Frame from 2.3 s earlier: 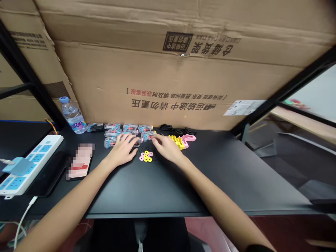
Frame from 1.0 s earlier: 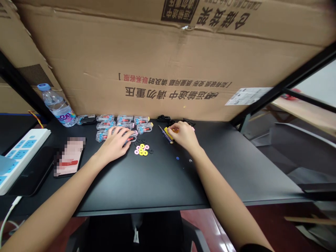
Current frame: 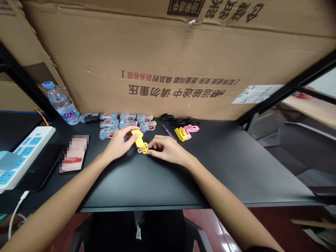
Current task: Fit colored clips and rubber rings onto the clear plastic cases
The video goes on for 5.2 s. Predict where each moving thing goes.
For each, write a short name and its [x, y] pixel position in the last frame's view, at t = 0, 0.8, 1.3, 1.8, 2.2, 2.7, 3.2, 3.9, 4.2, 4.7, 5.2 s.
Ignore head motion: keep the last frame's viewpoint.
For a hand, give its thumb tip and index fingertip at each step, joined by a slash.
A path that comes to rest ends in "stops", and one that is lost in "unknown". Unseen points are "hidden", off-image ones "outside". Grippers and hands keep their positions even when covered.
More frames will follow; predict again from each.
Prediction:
yellow plastic clip: [138, 138] [141, 142] [142, 142] [144, 143] [143, 143] [136, 136] [138, 138] [140, 140] [143, 136] [145, 137] [145, 137]
left hand: [139, 134]/[141, 131] [144, 138]/[139, 137] [145, 139]/[141, 144] [145, 141]/[140, 146] [145, 142]/[141, 146] [137, 132]/[136, 134] [139, 135]/[138, 137] [140, 137]/[140, 135] [142, 138]/[143, 125] [142, 143]/[147, 144] [141, 144]/[148, 150]
right hand: [147, 151]/[148, 149] [147, 140]/[145, 141] [146, 141]/[147, 143] [145, 142]/[146, 143] [145, 143]/[145, 144] [146, 144]/[142, 141] [145, 145]/[144, 144] [145, 145]/[146, 145] [147, 139]/[147, 138] [150, 139]/[148, 138] [148, 142]/[151, 135]

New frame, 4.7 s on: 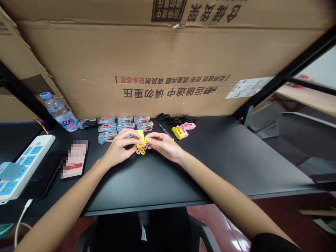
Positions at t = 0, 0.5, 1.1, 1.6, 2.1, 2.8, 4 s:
yellow plastic clip: [142, 138] [142, 138] [142, 138] [145, 139] [150, 131] [153, 134] [151, 139]
clear plastic case: [145, 126] [145, 126] [145, 126] [145, 126] [145, 126] [145, 126] [131, 129]
left hand: [140, 144]/[145, 145] [139, 146]/[146, 150] [139, 145]/[145, 150] [142, 144]/[139, 136] [134, 137]/[136, 130] [134, 138]/[137, 138] [135, 133]/[134, 126]
right hand: [146, 140]/[145, 139] [145, 143]/[148, 136] [145, 142]/[148, 138] [144, 146]/[141, 136] [148, 135]/[149, 134] [150, 137]/[147, 132] [147, 142]/[145, 136]

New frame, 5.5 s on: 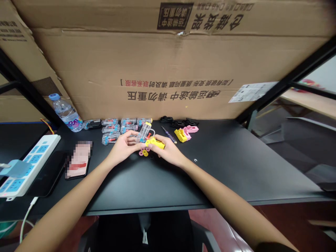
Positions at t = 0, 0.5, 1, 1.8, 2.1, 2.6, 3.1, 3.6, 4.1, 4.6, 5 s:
yellow plastic clip: [156, 143] [155, 145] [155, 144] [151, 139] [151, 139] [151, 140] [148, 132] [154, 132] stops
clear plastic case: [145, 134] [145, 134] [146, 135] [141, 136] [143, 139] [143, 140] [136, 134] [142, 134] [143, 129] stops
left hand: [147, 147]/[140, 137] [147, 148]/[137, 139] [148, 148]/[141, 140] [142, 138]/[142, 135] [144, 140]/[145, 138] [144, 141]/[143, 140] [137, 131]/[130, 123] [142, 141]/[141, 138] [139, 137]/[137, 140] stops
right hand: [147, 145]/[148, 146] [146, 146]/[148, 146] [146, 146]/[148, 146] [152, 137]/[150, 132] [152, 136]/[149, 134] [151, 137]/[150, 136] [153, 141]/[150, 128] [154, 134]/[153, 133] [153, 135]/[151, 137] [154, 133]/[153, 139] [156, 132]/[153, 137]

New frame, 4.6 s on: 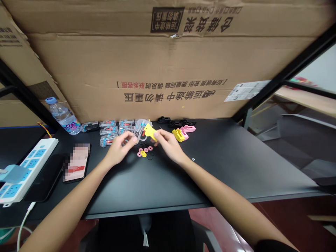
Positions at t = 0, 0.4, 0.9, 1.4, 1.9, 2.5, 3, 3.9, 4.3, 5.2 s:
yellow plastic clip: [150, 132] [150, 133] [151, 132] [146, 137] [158, 132] [153, 140] [153, 140] [153, 140] [155, 140] [147, 122]
clear plastic case: [140, 130] [140, 133] [137, 132] [141, 133] [155, 136] [149, 139] [149, 139] [150, 138] [151, 138] [146, 125]
clear plastic case: [142, 123] [142, 123] [142, 123] [142, 123] [142, 123] [142, 123] [142, 124] [139, 143] [136, 135] [136, 135]
left hand: [137, 139]/[136, 143] [136, 137]/[136, 144] [132, 133]/[131, 141] [144, 145]/[142, 151] [139, 142]/[141, 144] [137, 143]/[140, 145] [138, 144]/[141, 147] [136, 140]/[137, 133] [131, 133]/[131, 131] [135, 137]/[132, 134]
right hand: [152, 134]/[151, 140] [153, 133]/[151, 138] [156, 130]/[156, 136] [146, 141]/[146, 144] [161, 130]/[162, 128] [151, 124]/[149, 124] [145, 126]/[145, 124] [142, 148]/[141, 141] [153, 138]/[156, 136] [156, 130]/[153, 129]

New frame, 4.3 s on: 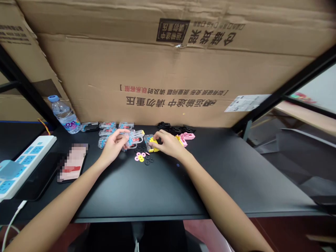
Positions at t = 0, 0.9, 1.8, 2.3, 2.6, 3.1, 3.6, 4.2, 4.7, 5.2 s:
yellow plastic clip: [154, 144] [147, 126] stops
yellow plastic clip: [180, 139] [180, 139] [162, 129] [146, 143] [146, 141] [145, 142] [144, 141] [144, 142] [143, 142] [144, 145]
clear plastic case: [150, 143] [144, 130] stops
left hand: [130, 136]/[130, 133] [134, 141]/[131, 136] [135, 141]/[133, 137] [133, 136]/[131, 131] [136, 139]/[134, 134] [138, 142]/[134, 136] [139, 145]/[135, 137] [140, 147]/[137, 137] [138, 142]/[137, 136] [137, 142]/[137, 137]
right hand: [151, 142]/[155, 141] [155, 134]/[152, 133] [165, 127]/[168, 131] [145, 140]/[148, 137] [144, 140]/[144, 136] [143, 141]/[142, 136] [142, 141]/[141, 135] [141, 142]/[141, 137] [142, 142]/[144, 136] [141, 146]/[144, 144]

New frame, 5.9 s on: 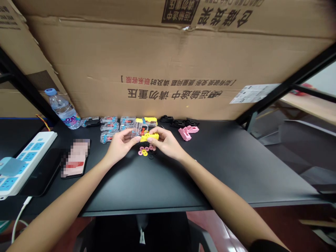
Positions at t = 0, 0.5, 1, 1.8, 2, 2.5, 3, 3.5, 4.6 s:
yellow plastic clip: [150, 137] [150, 137] [150, 136] [150, 134] [150, 132] [149, 132] [148, 128] [146, 131] [144, 132]
left hand: [143, 138]/[140, 131] [143, 138]/[139, 131] [143, 138]/[139, 132] [138, 134]/[136, 124] [138, 133]/[137, 126] [137, 132]/[136, 133] [140, 134]/[137, 136] [141, 136]/[136, 140] [142, 138]/[137, 144]
right hand: [146, 138]/[150, 136] [146, 138]/[150, 137] [147, 138]/[150, 135] [148, 134]/[148, 130] [150, 131]/[151, 125] [151, 127]/[149, 133] [149, 131]/[145, 134] [146, 135]/[146, 139] [146, 137]/[147, 141]

